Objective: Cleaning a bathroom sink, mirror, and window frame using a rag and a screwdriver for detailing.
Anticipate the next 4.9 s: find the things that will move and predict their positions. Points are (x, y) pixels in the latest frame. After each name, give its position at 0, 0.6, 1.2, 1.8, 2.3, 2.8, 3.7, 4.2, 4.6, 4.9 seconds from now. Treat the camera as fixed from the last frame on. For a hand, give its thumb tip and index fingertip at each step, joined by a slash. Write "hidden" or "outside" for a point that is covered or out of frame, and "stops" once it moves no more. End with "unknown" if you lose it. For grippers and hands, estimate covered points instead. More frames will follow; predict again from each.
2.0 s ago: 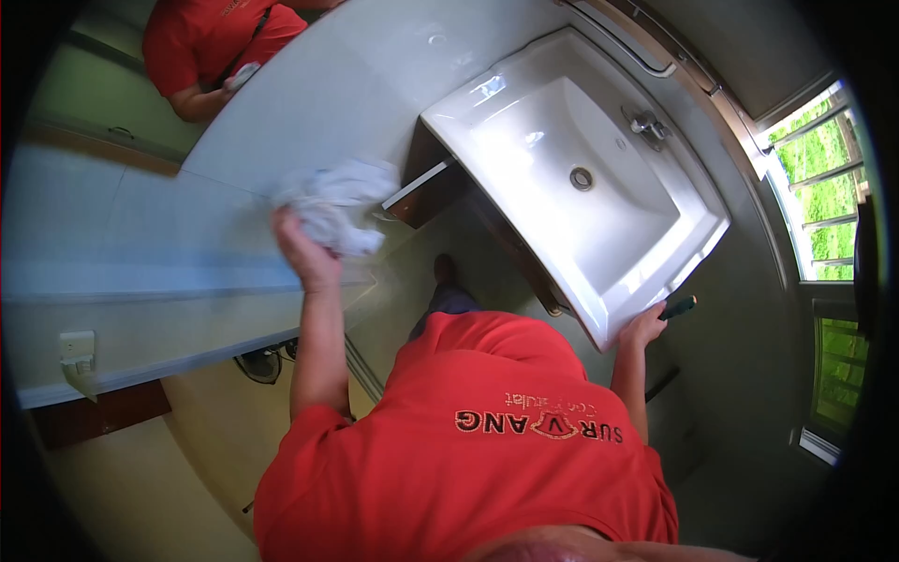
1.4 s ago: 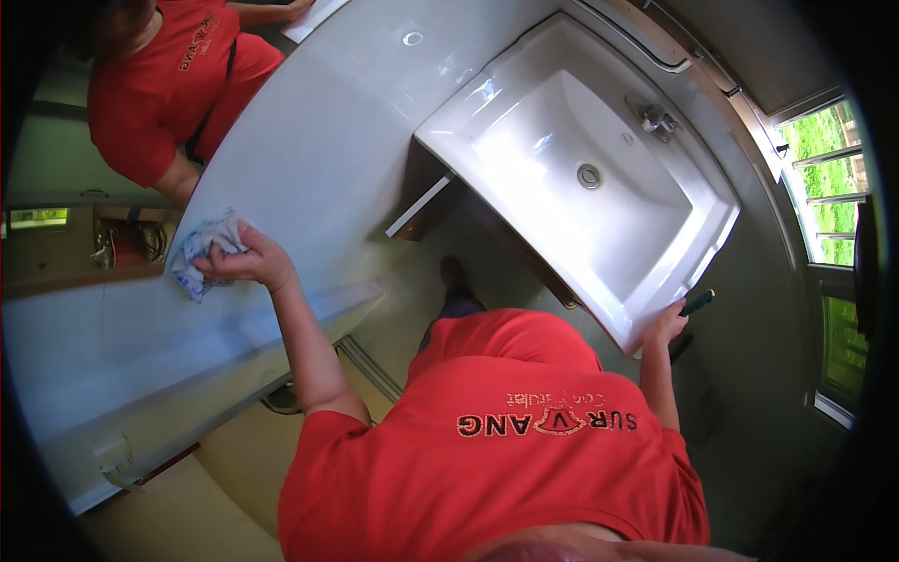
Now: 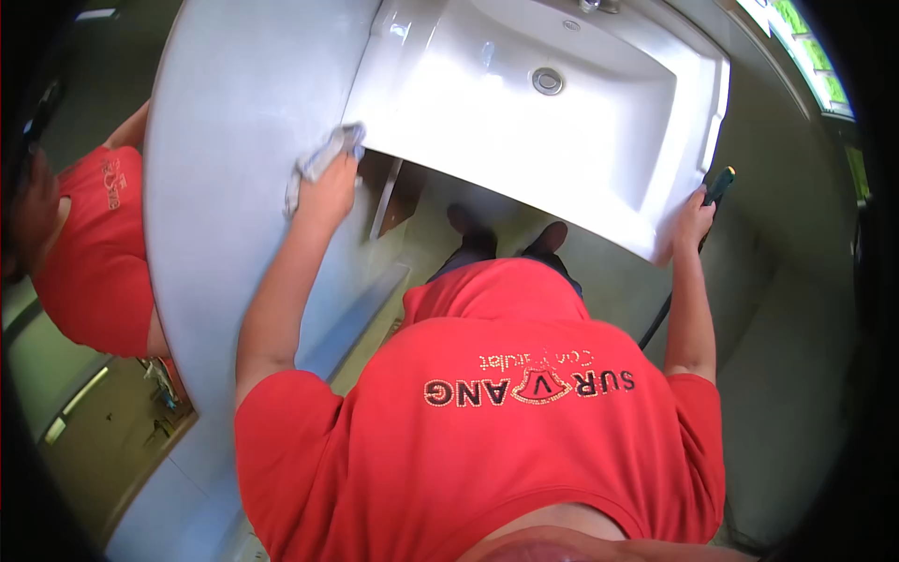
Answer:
white rag with blue pattern: (323, 157) (359, 324) (223, 426) (70, 417) (199, 86) hidden (43, 222) (47, 364) (41, 311) (65, 137)
green-handled screwdriver: (718, 188) (710, 166) (699, 163) (700, 171) (697, 167) (687, 161) (693, 152) (698, 149) (709, 156) (711, 152)
left hand: (343, 172)/(348, 164) (337, 330)/(334, 326) (211, 465)/(186, 452) unknown
right hand: (701, 183)/(696, 192) (692, 167)/(684, 168) (687, 164)/(679, 164) (688, 170)/(681, 171) (684, 167)/(678, 167) (677, 164)/(675, 166) (679, 148)/(669, 147) (682, 148)/(677, 149) (693, 154)/(688, 157) (694, 150)/(689, 150)

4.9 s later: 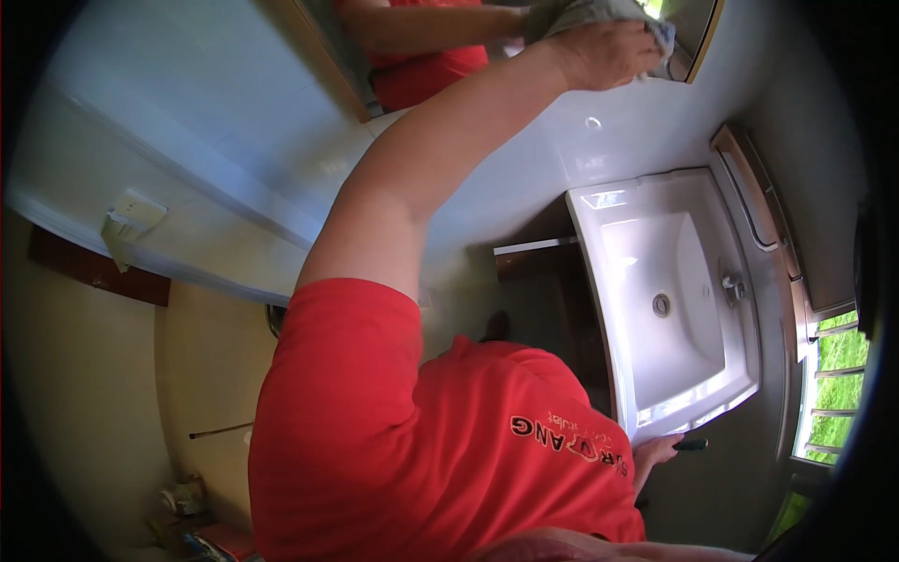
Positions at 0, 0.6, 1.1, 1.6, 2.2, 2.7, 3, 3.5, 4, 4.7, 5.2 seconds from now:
white rag with blue pattern: (618, 22) (423, 128) (314, 167) (477, 161) (662, 160) (604, 201) (607, 256) (655, 315) (703, 323) (669, 365) (661, 361)
green-handled screwdriver: (690, 445) (689, 455) (689, 456) (683, 463) (679, 460) (679, 456) (683, 444) (607, 482) (525, 491) (497, 479) (504, 528)
left hand: (630, 66)/(656, 59) (441, 159)/(457, 145) (340, 164)/(294, 151) (497, 172)/(505, 159) (669, 181)/(680, 179) (600, 216)/(604, 208) (615, 289)/(610, 282) (658, 312)/(663, 313) (728, 312)/(730, 305) (653, 370)/(674, 368) (638, 369)/(656, 368)
right hand: (684, 433)/(677, 435) (682, 442)/(674, 449) (682, 444)/(677, 450) (675, 450)/(667, 452) (673, 447)/(662, 459) (673, 443)/(661, 456) (677, 433)/(665, 440) (600, 474)/(591, 481) (522, 483)/(512, 482) (497, 468)/(488, 466) (504, 518)/(495, 516)

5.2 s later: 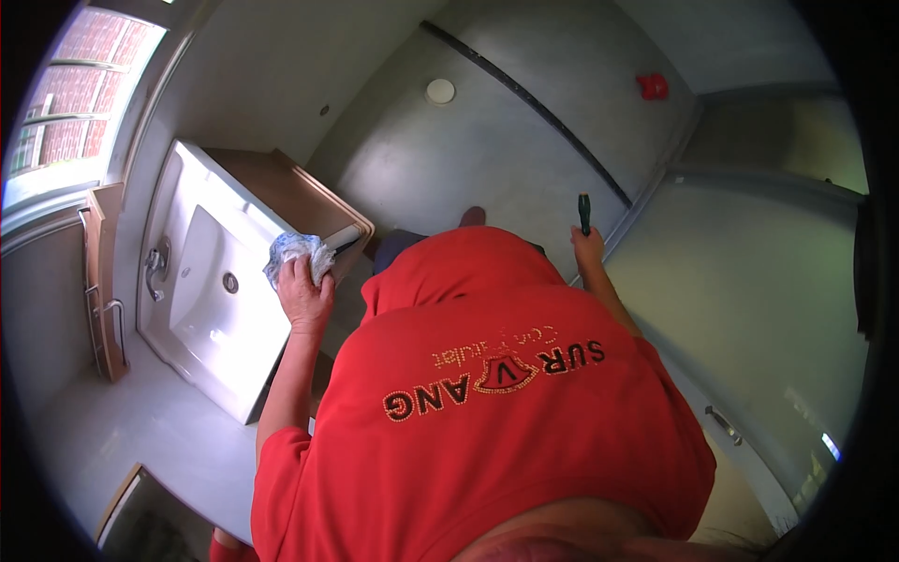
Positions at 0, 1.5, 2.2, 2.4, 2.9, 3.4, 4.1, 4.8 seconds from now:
white rag with blue pattern: (299, 257) (195, 143) (210, 188) (221, 203) (242, 248) (272, 252) (285, 243) (263, 217)
green-handled screwdriver: (584, 215) (520, 118) (538, 126) (566, 152) (569, 139) (560, 124) (487, 55) outside
left hand: (326, 276)/(309, 256) (197, 149)/(186, 141) (219, 195)/(196, 189) (227, 208)/(201, 202) (259, 249)/(229, 252) (291, 258)/(254, 258) (310, 245)/(277, 247) (282, 214)/(252, 216)
right hand: (573, 227)/(576, 233) (518, 133)/(528, 137) (537, 142)/(543, 146) (562, 166)/(566, 171) (565, 153)/(568, 159) (555, 138)/(558, 142) (491, 67)/(498, 70) outside

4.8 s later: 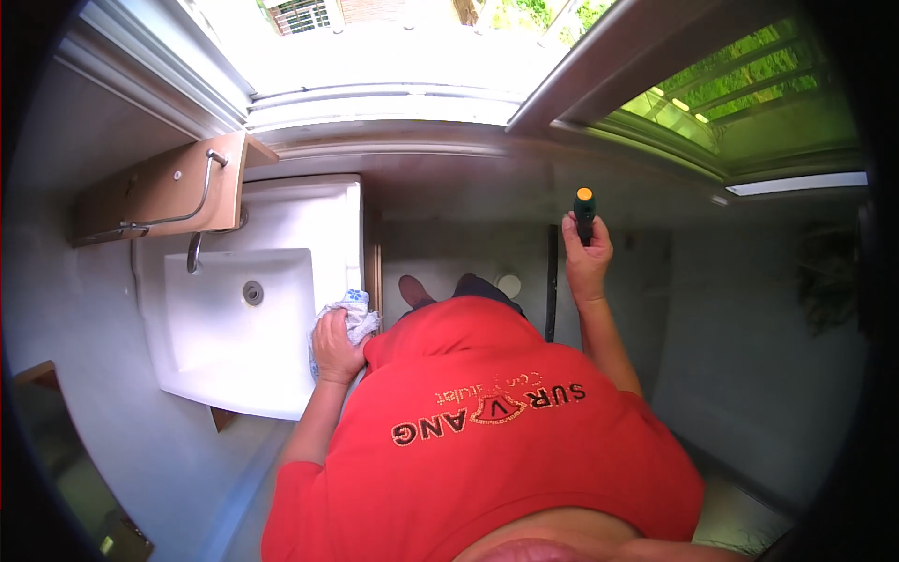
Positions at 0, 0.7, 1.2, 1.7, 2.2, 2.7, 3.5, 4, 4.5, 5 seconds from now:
white rag with blue pattern: (351, 318) (314, 135) (375, 124) (380, 134) (365, 134) (310, 70) (423, 67) (415, 65) (432, 69) (434, 67)
green-handled screwdriver: (584, 218) (631, 160) (519, 130) (566, 116) (594, 137) (591, 144) (588, 148) (591, 151) stops
green-tinted sliding window pane: (730, 101) (730, 101) (761, 94) (766, 105) (760, 113) (722, 90) stops
left hand: (366, 332)/(344, 309) (319, 151)/(292, 126) (455, 108)/(444, 98) (380, 74)/(372, 69) (364, 78)/(353, 80) (314, 56)/(296, 43) (442, 58)/(443, 44) (498, 116)/(522, 118) (495, 41)/(499, 36) (453, 47)/(456, 37)
right hand: (566, 217)/(569, 220) (601, 158)/(604, 154) (572, 98)/(578, 102) (597, 95)/(609, 101) (616, 101)/(630, 110) (612, 106)/(623, 107) (615, 109)/(625, 107) (619, 115)/(627, 113) stops

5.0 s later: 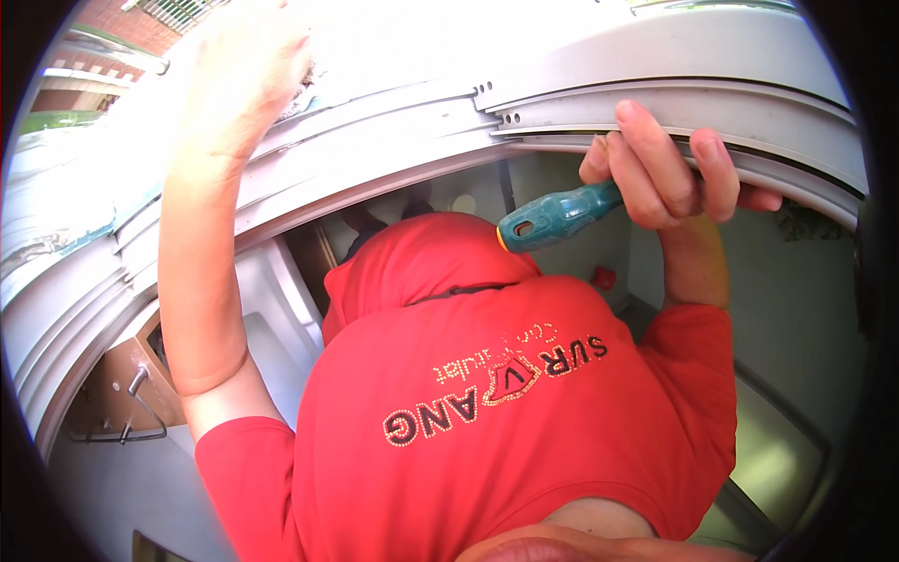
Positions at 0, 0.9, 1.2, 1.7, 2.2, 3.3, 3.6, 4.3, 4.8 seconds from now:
white rag with blue pattern: (298, 84) (295, 97) (292, 84) (279, 91) (312, 89) (278, 74) (292, 75) (312, 83) (423, 67)
left hand: (317, 41)/(317, 22) (455, 97)/(462, 76) (437, 104)/(454, 90) (435, 92)/(446, 78) (352, 21)/(333, 13) (421, 92)/(428, 73) outside (319, 37)/(303, 22) (488, 24)/(485, 18)
right hand: (606, 142)/(618, 146) (602, 135)/(611, 143) (604, 131)/(611, 143) (603, 126)/(610, 138) (604, 131)/(614, 139) (602, 134)/(611, 148) (603, 136)/(612, 150) (605, 141)/(617, 151) (612, 158)/(626, 162)

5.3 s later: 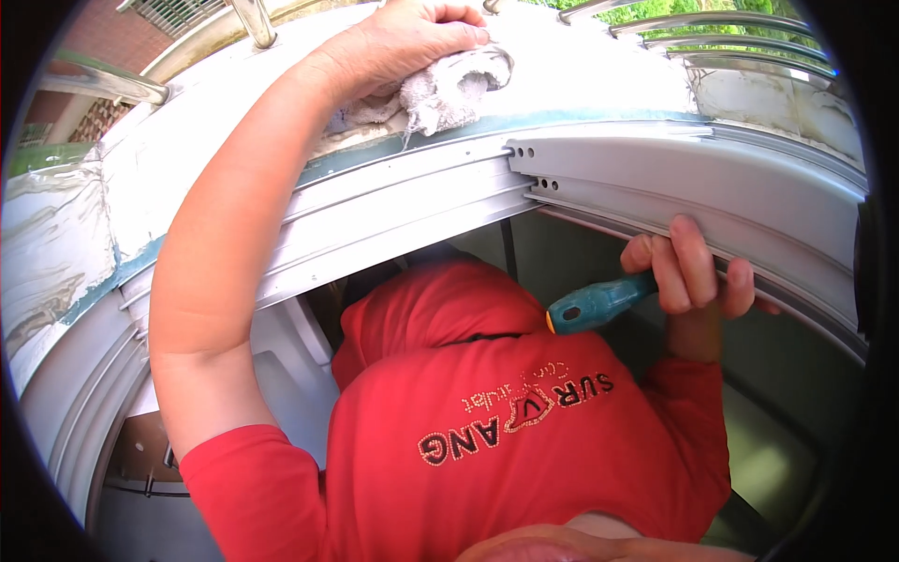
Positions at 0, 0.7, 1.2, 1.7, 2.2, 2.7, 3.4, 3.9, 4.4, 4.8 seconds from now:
white rag with blue pattern: (435, 87) (416, 77) (421, 74) (443, 80) (430, 111) (199, 117) (519, 142) (184, 200) (306, 246) (322, 195)
green-handled screwdriver: (601, 302) (594, 238) (631, 225) (626, 218) (623, 213) (621, 215) (620, 226) (620, 228) (620, 231) (625, 241)
green-tinted sliding window pane: (787, 292) (791, 252) (800, 240) (808, 240) stops
left hand: (482, 37)/(482, 37) (459, 17)/(463, 20) (470, 6)/(472, 3) (551, 128)/(553, 118) (427, 158)/(417, 149) (73, 105)/(106, 58) (516, 160)/(511, 139) (106, 207)/(117, 181) (237, 188)/(241, 146) (499, 150)/(486, 131)
right hand: (642, 245)/(662, 245) (642, 210)/(651, 171) (691, 185)/(692, 169) (692, 185)/(690, 177) (685, 180)/(684, 172) (683, 189)/(687, 169) (679, 175)/(684, 184) unknown

